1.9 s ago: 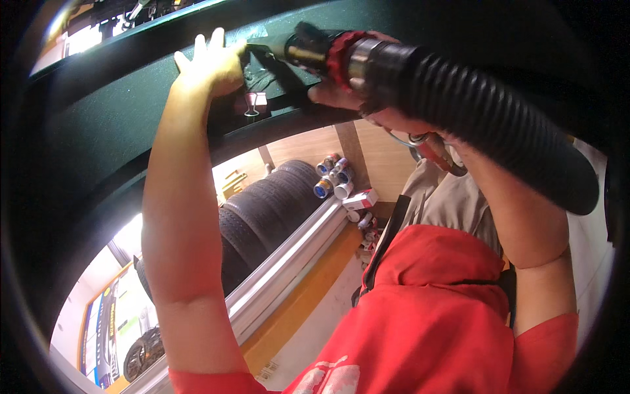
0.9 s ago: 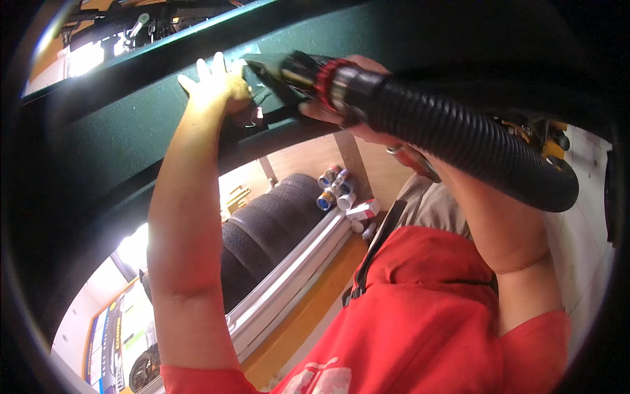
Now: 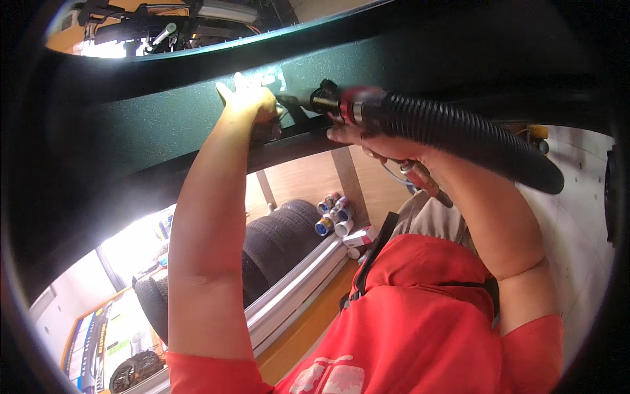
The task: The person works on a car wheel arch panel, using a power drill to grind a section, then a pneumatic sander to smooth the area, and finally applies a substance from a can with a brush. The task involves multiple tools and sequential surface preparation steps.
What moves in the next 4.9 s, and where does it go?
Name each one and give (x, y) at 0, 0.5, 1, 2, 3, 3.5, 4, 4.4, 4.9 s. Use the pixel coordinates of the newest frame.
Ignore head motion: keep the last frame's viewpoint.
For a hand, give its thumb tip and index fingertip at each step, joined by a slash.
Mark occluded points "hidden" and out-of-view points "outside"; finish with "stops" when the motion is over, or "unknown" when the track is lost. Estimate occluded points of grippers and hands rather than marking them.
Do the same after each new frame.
black pneumatic vacuum gun with red collar and ribbed hose: (352, 106) (347, 97) (330, 111) (320, 113) (383, 125) (390, 124) (338, 114) (334, 104) (343, 118)
left hand: (279, 114)/(266, 89) (261, 123)/(269, 108) (262, 127)/(270, 116) (265, 131)/(274, 117) (264, 107)/(244, 90) (269, 105)/(250, 91) (245, 104)/(240, 91) (244, 101)/(242, 88) (257, 98)/(240, 86)
right hand: (325, 134)/(343, 134) (309, 121)/(324, 129) (304, 136)/(318, 125) (311, 138)/(317, 123) (356, 144)/(356, 127) (349, 143)/(364, 135) (314, 138)/(320, 134) (307, 123)/(314, 108) (316, 128)/(326, 117)

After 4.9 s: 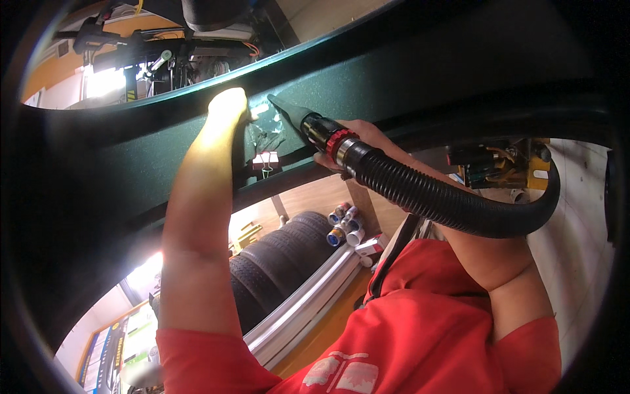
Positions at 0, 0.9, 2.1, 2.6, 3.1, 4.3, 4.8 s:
black pneumatic vacuum gun with red collar and ribbed hose: (341, 144) (344, 141) (333, 120) (356, 139) (412, 152) (333, 175) (313, 172)
left hand: (254, 121)/(236, 109) (250, 109)/(233, 104) (256, 118)/(245, 108) (258, 120)/(245, 114) (277, 110)/(253, 102) (261, 115)/(245, 109) (258, 105)/(249, 99)
right hand: (313, 158)/(323, 143) (315, 153)/(329, 147) (301, 161)/(323, 150) (332, 164)/(338, 141) (360, 141)/(371, 155) (328, 179)/(323, 174) (307, 186)/(308, 170)

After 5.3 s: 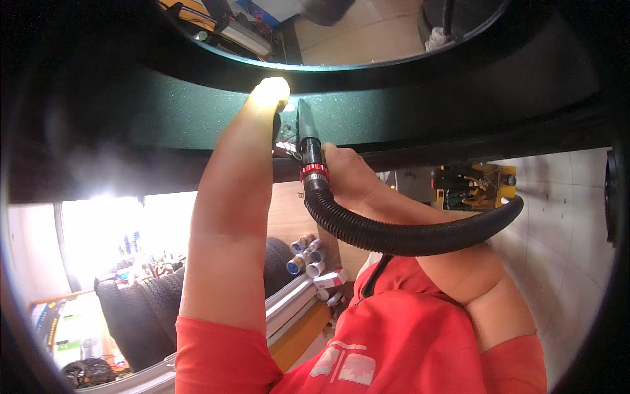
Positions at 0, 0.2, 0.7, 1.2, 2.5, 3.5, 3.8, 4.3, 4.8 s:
black pneumatic vacuum gun with red collar and ribbed hose: (315, 172) (311, 182) (370, 165) (378, 179) (381, 135) (370, 144) (363, 134) (367, 125) (405, 121)
thin blue air hose with metal coupler: hidden hidden (342, 233) (356, 233) hidden hidden hidden (382, 185) (389, 190)
left hand: (269, 107)/(275, 103) (276, 110)/(282, 106) (287, 106)/(286, 103) (278, 102)/(281, 101) (262, 114)/(256, 102) (268, 97)/(254, 98) (253, 97)/(248, 98) (270, 98)/(259, 102) (273, 96)/(268, 95)
right hand: (315, 182)/(326, 167) (311, 194)/(315, 180) (346, 166)/(350, 174) (347, 176)/(354, 183) (346, 151)/(341, 148) (335, 161)/(335, 148) (331, 141)/(332, 130) (336, 136)/(338, 128) (370, 126)/(377, 131)

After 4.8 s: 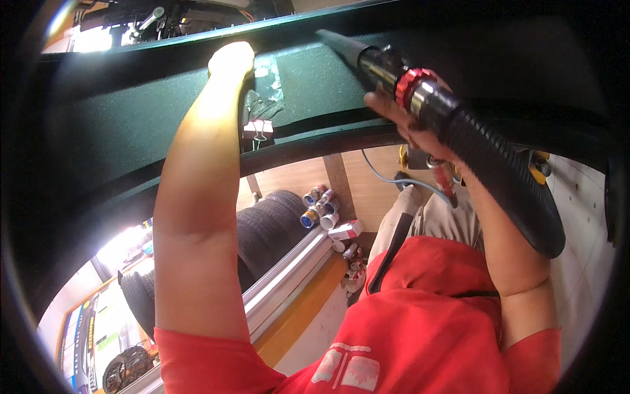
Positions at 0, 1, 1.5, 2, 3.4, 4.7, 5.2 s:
black pneumatic vacuum gun with red collar and ribbed hose: (414, 89) (351, 108) (406, 97) (373, 107) (384, 83) (444, 60) (342, 57)
thin blue air hose with metal coupler: (392, 181) (380, 187) (401, 195) (377, 174) (391, 169) (407, 182) (384, 178)
left hand: (249, 59)/(244, 59) (245, 63)/(235, 55) (242, 55)/(223, 60) (244, 83)/(233, 67) (230, 51)/(222, 64) (257, 71)/(236, 62) (228, 54)/(217, 55)
right hand: (365, 99)/(377, 100) (317, 141)/(345, 139) (331, 126)/(360, 138) (319, 137)/(335, 122) (326, 130)/(363, 138) (386, 88)/(403, 78) (296, 101)/(323, 115)

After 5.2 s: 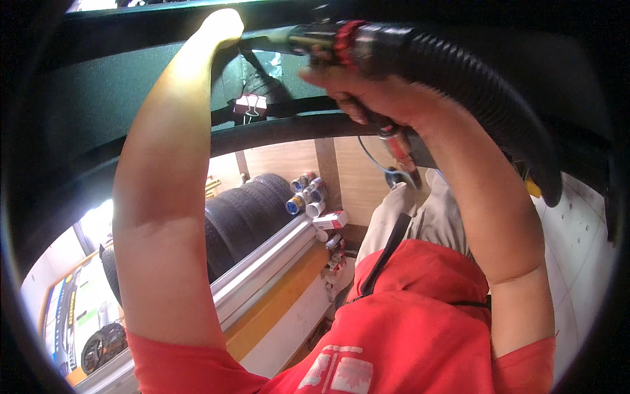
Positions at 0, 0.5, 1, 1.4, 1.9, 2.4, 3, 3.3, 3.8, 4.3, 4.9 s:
black pneumatic vacuum gun with red collar and ribbed hose: (349, 45) (406, 106) (406, 134) (355, 113) (361, 108) (341, 160) (334, 89) (346, 85) (363, 72) (558, 98) (486, 338)
thin blue air hose with metal coupler: (376, 164) (386, 165) hidden hidden hidden hidden (353, 196) (343, 196) (331, 212) (376, 214) (338, 239)
left hand: (235, 32)/(224, 32) (262, 59)/(247, 44) (259, 32)/(237, 30) (243, 30)/(232, 39) (246, 30)/(238, 38) (250, 27)/(242, 28) (317, 242)/(326, 222) (330, 256)/(332, 251) (319, 237)/(319, 234) (327, 232)/(325, 227) (380, 258)/(391, 234)
right hand: (300, 81)/(323, 98) (338, 120)/(356, 117) (340, 143)/(350, 126) (319, 126)/(321, 101) (325, 116)/(319, 107) (324, 146)/(320, 134) (292, 116)/(310, 104) (306, 100)/(332, 102) (320, 85)/(337, 96) (547, 80)/(558, 89) (451, 307)/(476, 280)

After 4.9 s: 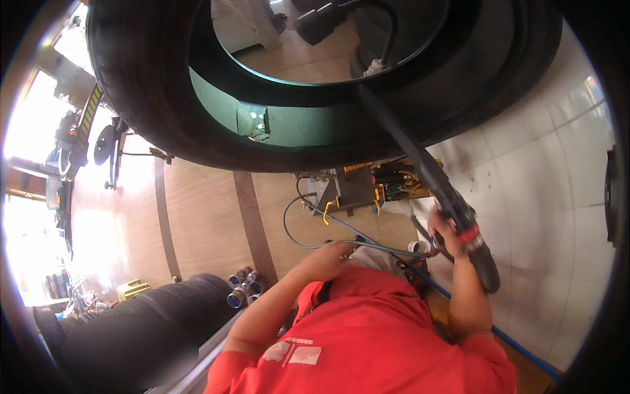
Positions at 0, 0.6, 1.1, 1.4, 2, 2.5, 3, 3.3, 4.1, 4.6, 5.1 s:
black pneumatic vacuum gun with red collar and ribbed hose: (469, 234) (530, 279) (582, 304) hidden hidden hidden hidden hidden hidden hidden hidden
thin blue air hose with metal coupler: (320, 246) (377, 238) (382, 246) (352, 232) (371, 224) (383, 219) (324, 239) (321, 243) (281, 224) stops
small metal can with pale lid: hidden hidden hidden hidden hidden hidden hidden hidden (239, 286) (242, 284) (248, 276)
left hand: (355, 264)/(355, 247) (491, 286)/(494, 270) (434, 237)/(437, 234) (423, 215)/(420, 213) (424, 229)/(426, 214) (366, 247)/(363, 232) (279, 333)/(277, 336) (319, 310)/(315, 308) (339, 344)/(344, 343) (329, 291)/(325, 296) (337, 295)/(332, 297)
right hand: (428, 215)/(430, 199) (530, 275)/(511, 247) (599, 269)/(590, 273) unknown

